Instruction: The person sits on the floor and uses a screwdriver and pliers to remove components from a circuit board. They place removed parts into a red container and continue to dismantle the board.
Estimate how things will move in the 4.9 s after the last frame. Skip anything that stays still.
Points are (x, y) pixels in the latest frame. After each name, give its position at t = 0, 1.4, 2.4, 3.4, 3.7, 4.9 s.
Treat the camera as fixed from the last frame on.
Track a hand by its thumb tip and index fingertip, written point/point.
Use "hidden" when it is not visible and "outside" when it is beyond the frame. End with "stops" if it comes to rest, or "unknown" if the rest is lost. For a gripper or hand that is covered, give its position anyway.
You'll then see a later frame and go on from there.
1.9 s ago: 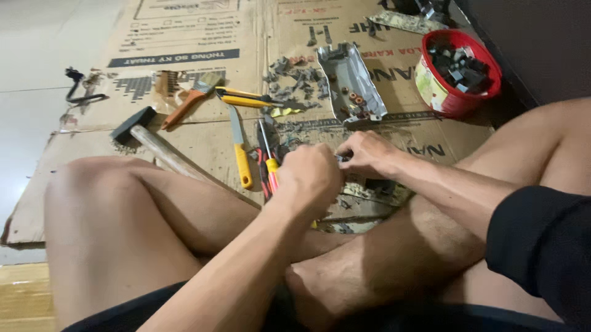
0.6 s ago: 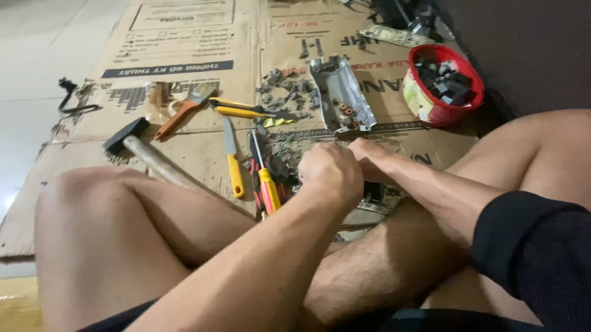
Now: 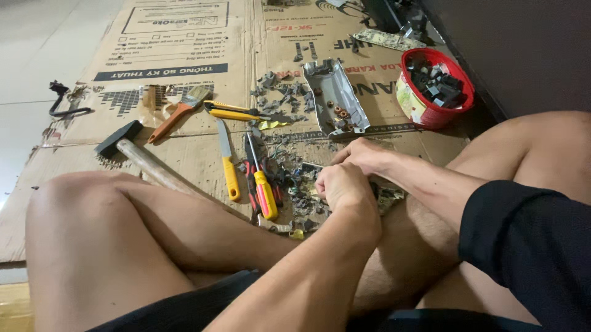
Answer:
circuit board: (380, 192) (350, 192) (356, 192) (346, 193) (346, 194) (350, 196)
left hand: (347, 189)/(346, 195) (316, 203)/(318, 208) (328, 190)/(332, 196) (294, 203)/(297, 203) (297, 194)/(304, 198) (304, 183)/(307, 190)
right hand: (332, 173)/(330, 169) (327, 178)/(323, 173) (323, 173)/(321, 170) (316, 177)/(322, 173) (320, 177)/(323, 173) (325, 177)/(326, 171)

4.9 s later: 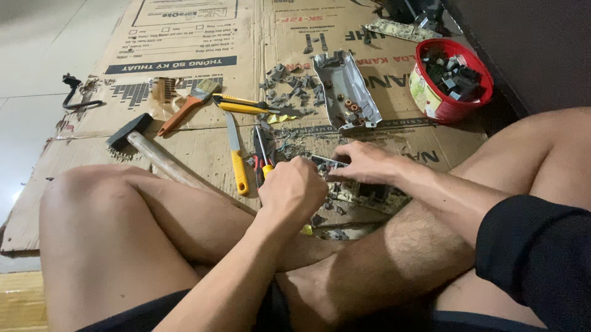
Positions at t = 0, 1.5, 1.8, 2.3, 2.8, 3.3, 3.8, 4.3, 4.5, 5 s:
circuit board: (358, 192) (353, 193) (352, 194) (353, 196) (356, 195) (350, 197) stops
left hand: (312, 178)/(315, 186) (306, 171)/(305, 179) (313, 154)/(311, 160) (330, 146)/(325, 149) (325, 151)/(318, 158) (299, 150)/(294, 150) (303, 141)/(295, 150) (330, 134)/(319, 143) (314, 140)/(304, 147) (302, 190)/(288, 201)
right hand: (333, 172)/(334, 165) (331, 180)/(339, 178) (335, 183)/(342, 180) (328, 177)/(320, 168) (329, 170)/(343, 179) (330, 182)/(332, 176) (332, 185)/(332, 175) (327, 180)/(333, 167) (330, 186)/(336, 175) (323, 177)/(335, 174)

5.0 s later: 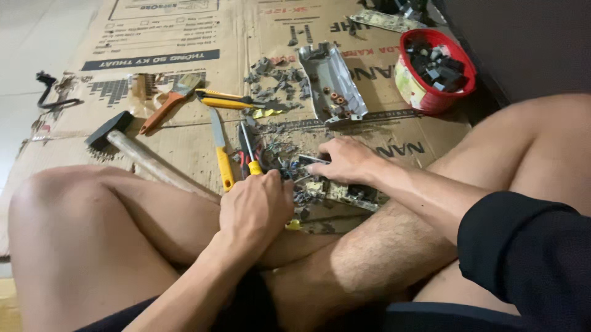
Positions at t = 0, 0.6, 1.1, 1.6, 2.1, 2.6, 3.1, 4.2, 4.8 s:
circuit board: (332, 188) (338, 188) (346, 171) (335, 165) (336, 165) (336, 147) (341, 141) (346, 118) (348, 110)
small amber-handled screwdriver: (301, 179) (298, 178) (258, 174) (213, 169) stops
yellow and red screwdriver: (254, 165) (254, 165) (254, 165) (254, 165) (256, 167) (202, 140) (205, 152) stops
orange-handled paintbrush: (172, 101) (172, 101) (172, 101) (172, 101) (172, 101) (172, 101) (172, 101) (287, 154) (281, 176)
left hand: (287, 185)/(274, 197) (285, 191)/(286, 194) (257, 157)/(264, 173) (279, 175)/(249, 169) (271, 184)/(246, 174) (218, 157)/(205, 144) (228, 142)/(223, 137) (270, 158)/(265, 161) (274, 162)/(274, 161)
right hand: (309, 172)/(322, 168) (320, 188)/(326, 175) (337, 166)/(346, 156) (334, 190)/(343, 150) (333, 190)/(342, 150) (336, 179)/(353, 134) (350, 170)/(358, 132) (350, 152)/(360, 104) (348, 143)/(366, 112)

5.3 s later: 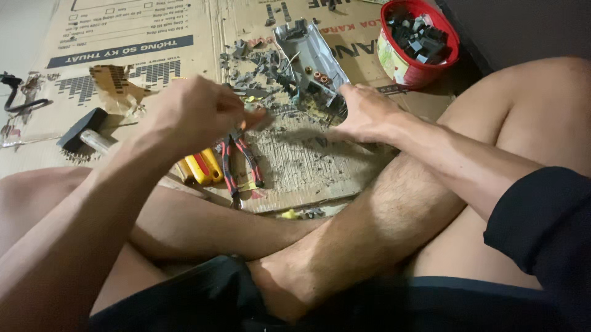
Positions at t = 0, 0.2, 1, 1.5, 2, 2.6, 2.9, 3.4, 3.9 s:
circuit board: (323, 103) (322, 101) (314, 102) (311, 146) (309, 144) (313, 148) stops
red and black pliers: (236, 154) (236, 154) (236, 154) (232, 138) (238, 132) (277, 142) (292, 138) (303, 137) (279, 171)
orange-handled paintbrush: (251, 118) (283, 171) (214, 57) (174, 111) stops
yellow and black box cutter: (205, 89) (205, 89) (228, 82) (207, 84) stops
left hand: (248, 125)/(242, 123) (267, 157)/(267, 152) (216, 78)/(214, 71) (250, 154)/(227, 155) (230, 153)/(221, 153) (270, 168)/(254, 173) (274, 159)/(265, 168) (284, 170)/(265, 166) (291, 164)/(291, 171)
right hand: (327, 141)/(342, 103) (325, 136)/(340, 99) (322, 138)/(341, 100) (325, 167)/(324, 130) (325, 170)/(328, 134) (338, 160)/(329, 138) (337, 154)/(331, 142) (329, 157)/(325, 153) (328, 157)/(323, 141)

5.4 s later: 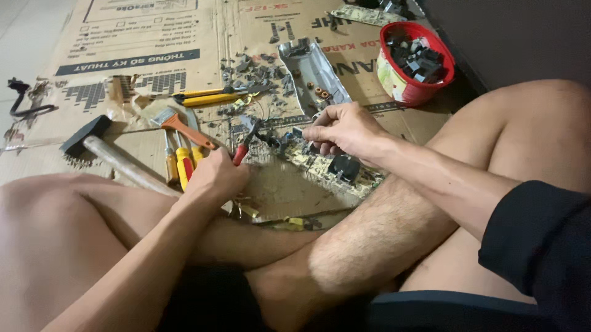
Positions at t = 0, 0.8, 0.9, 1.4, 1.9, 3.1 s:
yellow-handled knife: (196, 148) (196, 148) (202, 143) (193, 135) (282, 148) (271, 154)
small dark electronic component: (306, 132) (304, 146) (306, 142) (298, 145) (298, 139) (295, 138)
left hand: (248, 164)/(234, 173) (201, 150)/(190, 145) (201, 147)/(188, 142) (185, 129)/(196, 140) (285, 140)/(287, 132) (283, 144)/(295, 136)
right hand: (302, 133)/(313, 130) (305, 147)/(305, 143) (307, 144)/(305, 143) (296, 147)/(294, 145) (299, 138)/(300, 135) (300, 136)/(300, 131)

